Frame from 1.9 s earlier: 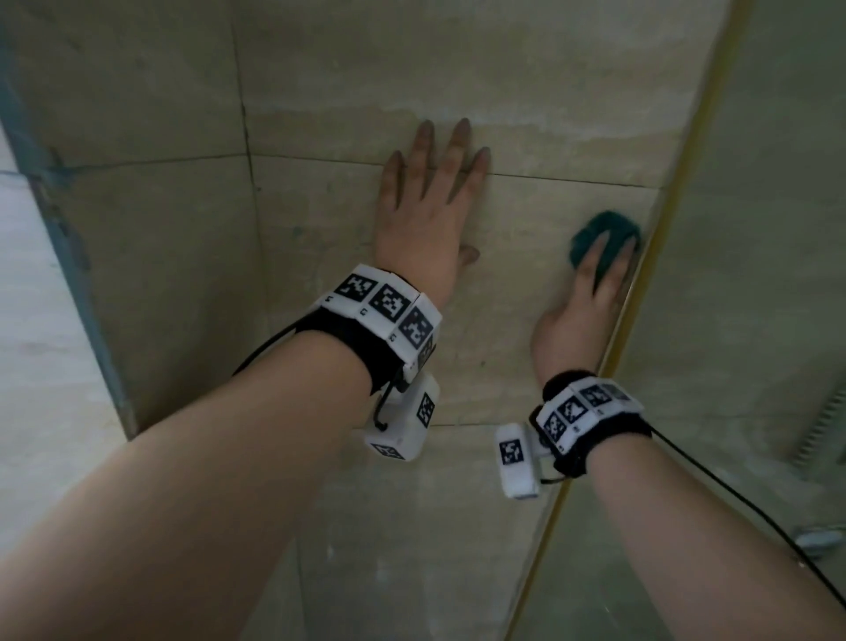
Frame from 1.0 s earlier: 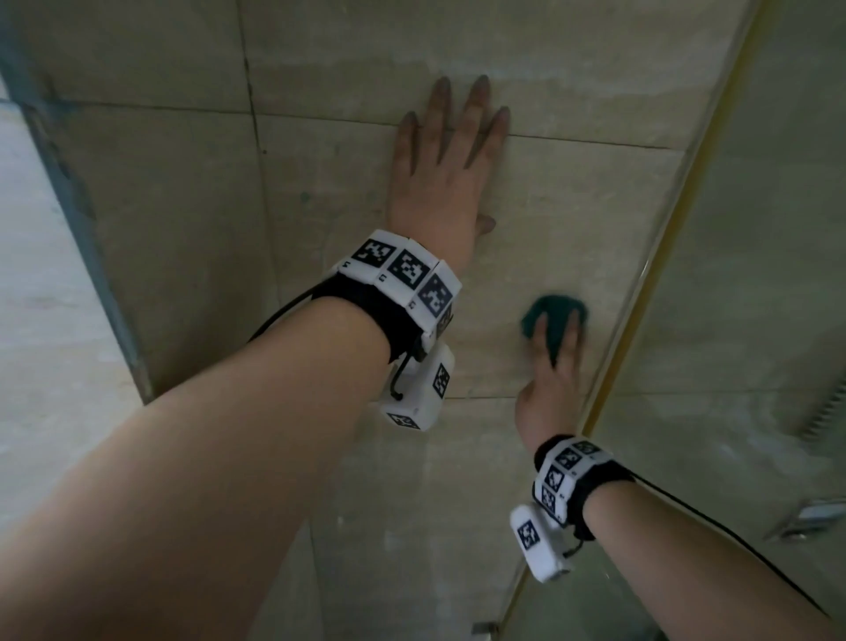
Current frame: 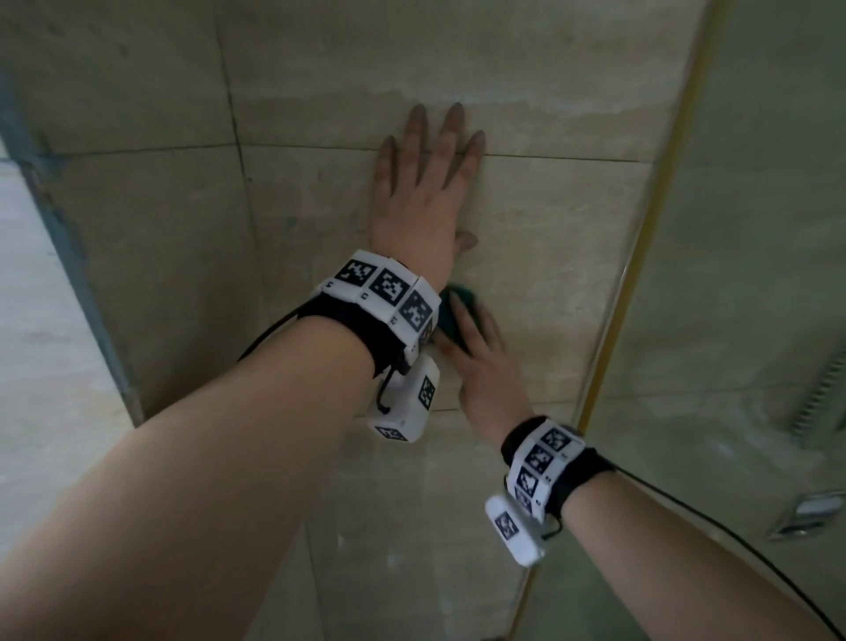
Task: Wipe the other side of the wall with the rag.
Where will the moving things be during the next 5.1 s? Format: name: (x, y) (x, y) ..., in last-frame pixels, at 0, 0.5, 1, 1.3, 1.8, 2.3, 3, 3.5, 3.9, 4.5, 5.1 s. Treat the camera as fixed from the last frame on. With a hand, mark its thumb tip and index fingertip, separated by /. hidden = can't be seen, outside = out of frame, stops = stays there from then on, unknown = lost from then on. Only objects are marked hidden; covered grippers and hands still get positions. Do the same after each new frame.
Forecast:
dark green rag: (456, 312) (572, 215) (526, 362) (441, 394) (508, 397) (447, 384) (464, 444) (521, 449) (519, 404) (491, 404) (449, 464)
left hand: (470, 229)/(479, 125) (464, 200)/(477, 123) (466, 268)/(480, 170) (459, 307)/(486, 223) (450, 316)/(487, 240) (453, 329)/(497, 259) (458, 358)/(503, 301) (452, 378)/(502, 331) (454, 388)/(502, 337) (454, 389)/(502, 351) (448, 399)/(494, 354)
right hand: (479, 376)/(432, 316) (568, 293)/(568, 207) (535, 431)/(508, 358) (480, 447)/(426, 399) (525, 463)/(495, 397) (482, 445)/(434, 386) (476, 516)/(450, 443) (506, 507)/(511, 440) (508, 470)/(514, 400) (494, 469)/(484, 401) (447, 533)/(437, 459)

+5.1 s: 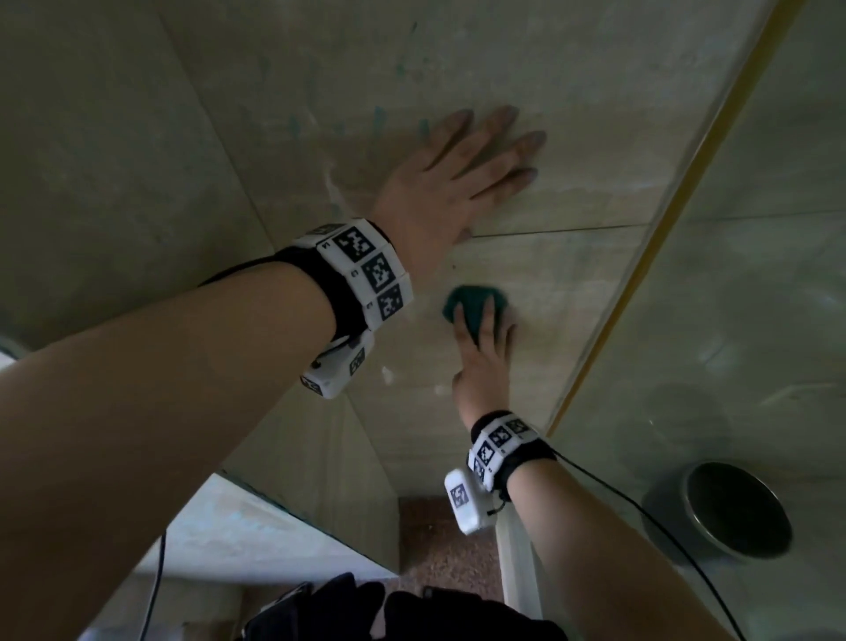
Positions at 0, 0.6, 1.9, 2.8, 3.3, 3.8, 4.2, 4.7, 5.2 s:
dark green rag: (475, 307) (513, 270) outside outside outside outside outside outside (447, 68)
left hand: (468, 226)/(533, 154) (466, 219)/(534, 153) (483, 4)/outside outside (478, 10)/outside (314, 30)/outside (376, 49)/outside (269, 75)/outside (429, 145)/(481, 80)
right hand: (470, 374)/(460, 301) (496, 343)/(501, 262) outside outside outside outside outside outside outside

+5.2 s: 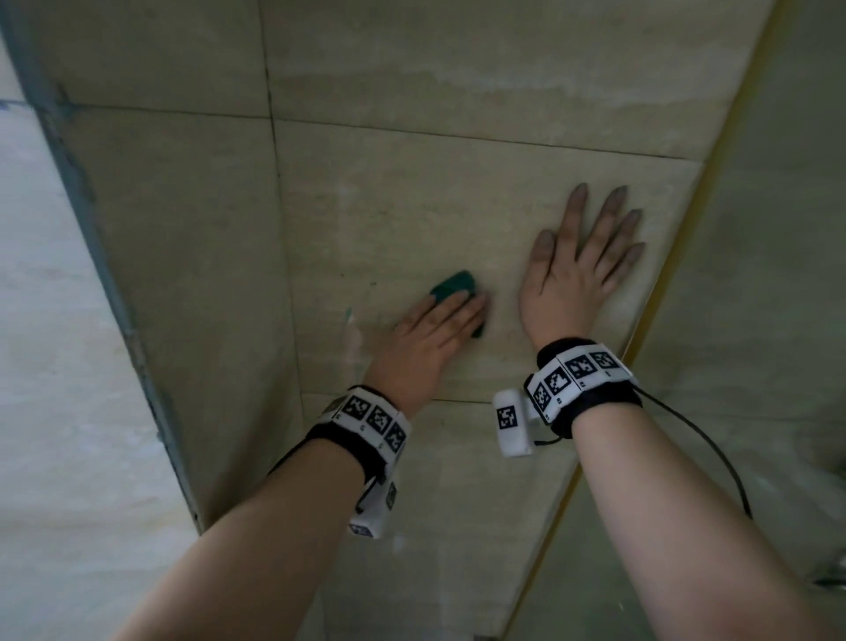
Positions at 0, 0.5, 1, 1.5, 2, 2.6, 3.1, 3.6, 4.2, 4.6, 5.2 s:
dark green rag: (457, 295) (332, 272) (444, 322) (335, 327) (327, 312) (336, 375) (374, 314) (385, 267) (340, 370) (392, 380) (430, 445)
left hand: (440, 338)/(478, 304) (356, 320)/(336, 258) (428, 364)/(465, 331) (356, 377)/(343, 317) (353, 349)/(337, 296) (361, 421)/(340, 364) (394, 355)/(387, 301) (414, 302)/(398, 256) (368, 385)/(345, 352) (419, 413)/(408, 374) (405, 473)/(459, 469)
right hand: (547, 234)/(581, 191) (495, 270)/(523, 224) (502, 273)/(524, 226) (502, 274)/(524, 227) (501, 277)/(521, 234) (501, 279)/(523, 235) (503, 283)/(524, 238) (499, 283)/(519, 240) (498, 288)/(518, 243) (499, 287)/(519, 244) (497, 293)/(519, 248)

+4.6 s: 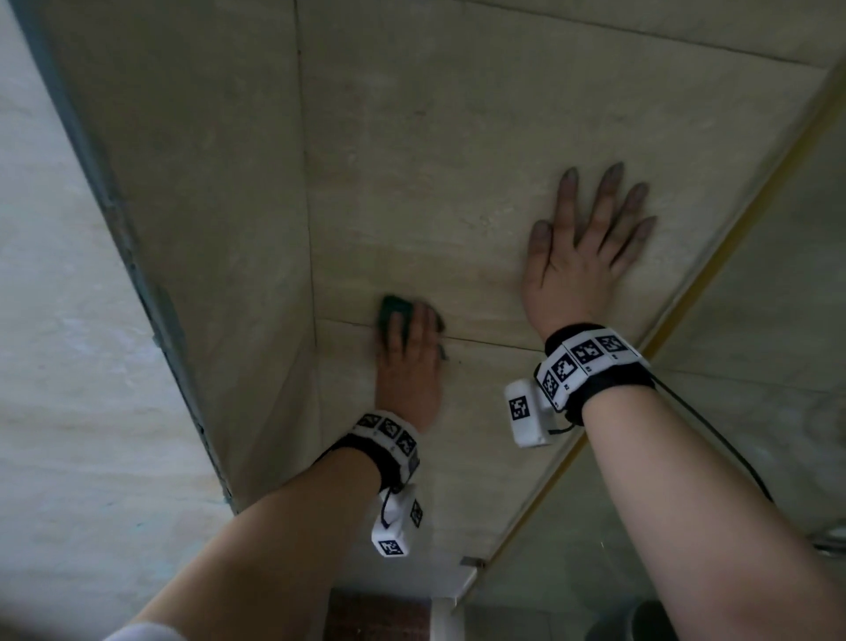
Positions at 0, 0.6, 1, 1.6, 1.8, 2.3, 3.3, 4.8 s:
dark green rag: (408, 317) (442, 387) (451, 290) (472, 213) (484, 198) (483, 155) (446, 299) (343, 316)
left hand: (435, 353)/(426, 312) (415, 411)/(470, 412) (440, 335)/(484, 307) (450, 230)/(455, 151) (459, 206)/(480, 162) (387, 186)/(384, 152) (382, 417)/(420, 362) (230, 425)/(122, 370)
right hand: (542, 221)/(571, 172) (538, 228)/(570, 176) (547, 236)/(572, 187) (470, 258)/(487, 199) (473, 241)/(491, 181) (454, 208)/(457, 147) (463, 355)/(423, 308) (361, 366)/(321, 330)

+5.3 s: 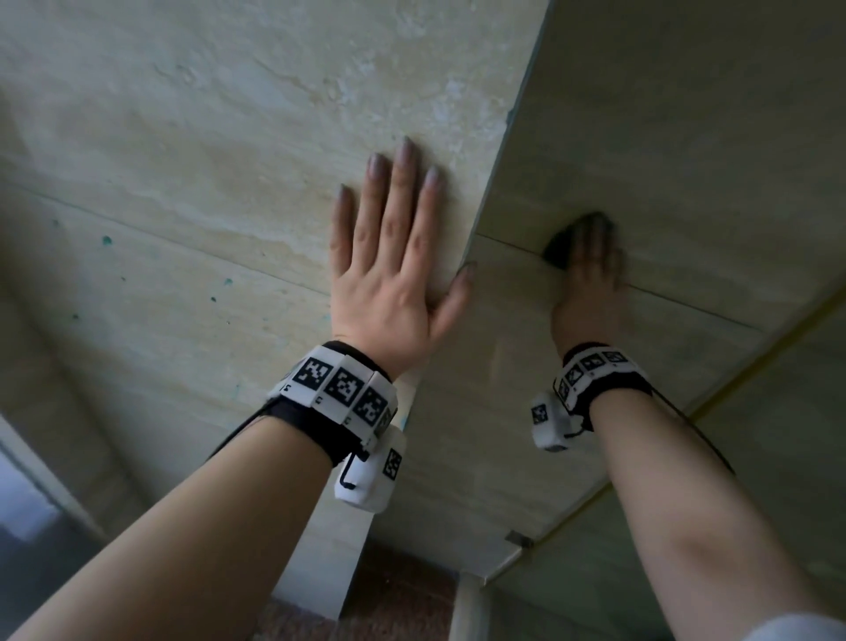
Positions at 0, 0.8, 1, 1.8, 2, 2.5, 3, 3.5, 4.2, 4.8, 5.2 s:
dark green rag: (576, 242) (521, 321) (528, 332) (573, 379) (540, 345) (559, 251) (4, 82) (3, 129) (116, 332) (157, 438) (154, 443)
left hand: (464, 257)/(420, 173) (464, 255)/(419, 176) (463, 257)/(420, 178) (459, 262)/(412, 183) (461, 271)/(419, 189) (320, 300)/(373, 232) outside/(31, 37) outside (90, 301)/(69, 312) (149, 418)/(125, 431) (123, 426)/(124, 429)
right hand: (577, 290)/(578, 223) (528, 379)/(516, 317) (544, 370)/(517, 323) (569, 372)/(594, 378) (559, 347)/(558, 347) (566, 275)/(562, 196) (71, 134)/outside outside/(3, 60) (131, 343)/(161, 297) (151, 446)/(189, 415) (160, 443)/(178, 421)

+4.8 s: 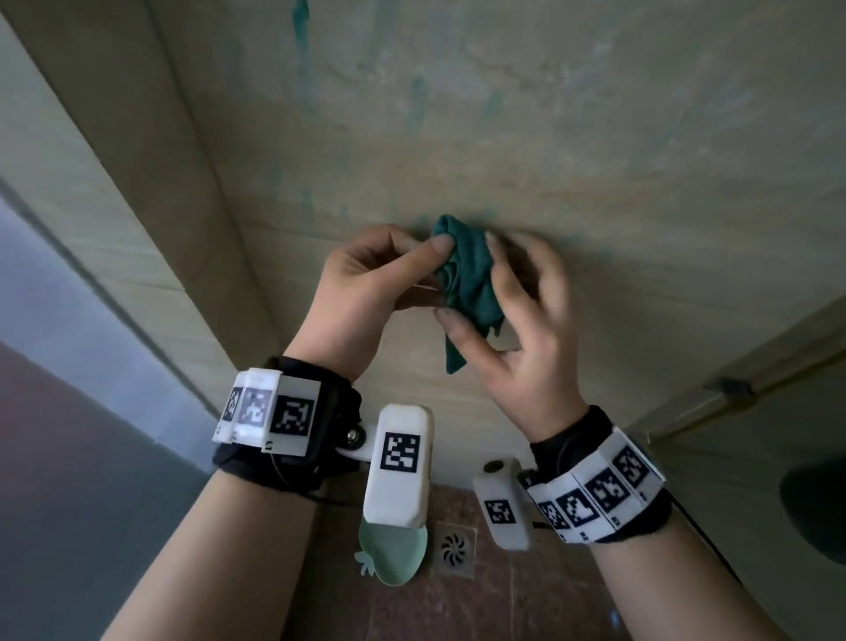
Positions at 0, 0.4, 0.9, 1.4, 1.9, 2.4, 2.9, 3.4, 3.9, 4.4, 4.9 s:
dark green rag: (467, 280) (460, 290) (421, 151) outside hidden outside outside (272, 246) hidden outside (304, 226)
left hand: (450, 245)/(433, 267) (435, 257)/(420, 268) unknown
right hand: (449, 299)/(486, 243) (448, 296)/(485, 249) (431, 170)/(436, 101) outside unknown

